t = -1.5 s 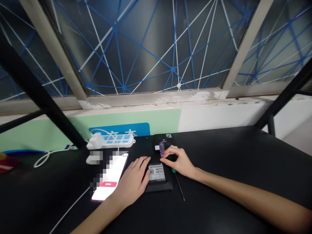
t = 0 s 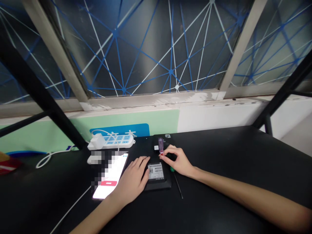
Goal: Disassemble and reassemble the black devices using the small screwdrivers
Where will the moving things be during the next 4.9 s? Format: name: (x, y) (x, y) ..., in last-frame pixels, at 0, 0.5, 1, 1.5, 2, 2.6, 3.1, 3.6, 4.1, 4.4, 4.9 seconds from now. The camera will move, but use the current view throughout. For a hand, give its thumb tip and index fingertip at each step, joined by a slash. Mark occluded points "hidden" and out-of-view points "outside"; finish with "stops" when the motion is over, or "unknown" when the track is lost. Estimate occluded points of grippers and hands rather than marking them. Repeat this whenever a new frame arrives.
purple-handled small screwdriver: (161, 148) (166, 147) (171, 152) (172, 154) (172, 151) (177, 152) (175, 153) (171, 154) (175, 152) stops
black drive with white label: (156, 175) (156, 175) (157, 181) (157, 181) (157, 181) (157, 181) (157, 181) (157, 181) stops
left hand: (149, 170)/(152, 159) (149, 170)/(152, 159) (152, 175)/(156, 162) (154, 176)/(158, 162) (154, 176)/(158, 163) (150, 171)/(154, 161) (149, 170)/(153, 160) (149, 172)/(158, 160) (150, 171)/(155, 160) (150, 171)/(155, 161) (150, 169)/(149, 168)
right hand: (161, 156)/(162, 158) (163, 154)/(162, 156) (162, 154)/(162, 155) (161, 157)/(161, 158) (163, 154)/(164, 156) (171, 150)/(169, 159) (167, 151)/(168, 157) (163, 153)/(164, 157) (169, 147)/(169, 156) stops

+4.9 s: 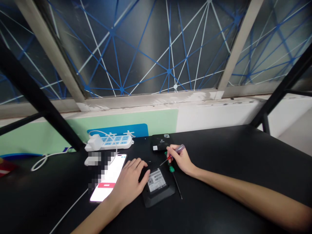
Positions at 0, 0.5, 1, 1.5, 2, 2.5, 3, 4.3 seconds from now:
purple-handled small screwdriver: (174, 153) (175, 154) (176, 156) (179, 158) (167, 154) (164, 156) stops
right hand: (167, 147)/(169, 158) (167, 147)/(170, 158) (168, 149)/(172, 161) (170, 150)/(173, 163) (160, 161)/(163, 160) (158, 165)/(158, 161) (158, 165)/(164, 164) (159, 167)/(164, 164)

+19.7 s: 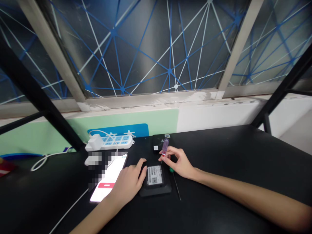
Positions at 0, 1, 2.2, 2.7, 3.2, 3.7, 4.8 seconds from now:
purple-handled small screwdriver: (164, 150) (169, 149) (172, 155) stops
left hand: (145, 167)/(146, 162) (145, 167)/(145, 161) (151, 174)/(156, 161) (148, 170)/(151, 161) stops
right hand: (162, 157)/(161, 156) (163, 154)/(163, 154) (161, 157)/(161, 159) (164, 152)/(166, 159) (164, 153)/(167, 160) (164, 154)/(165, 157) (163, 156)/(164, 159)

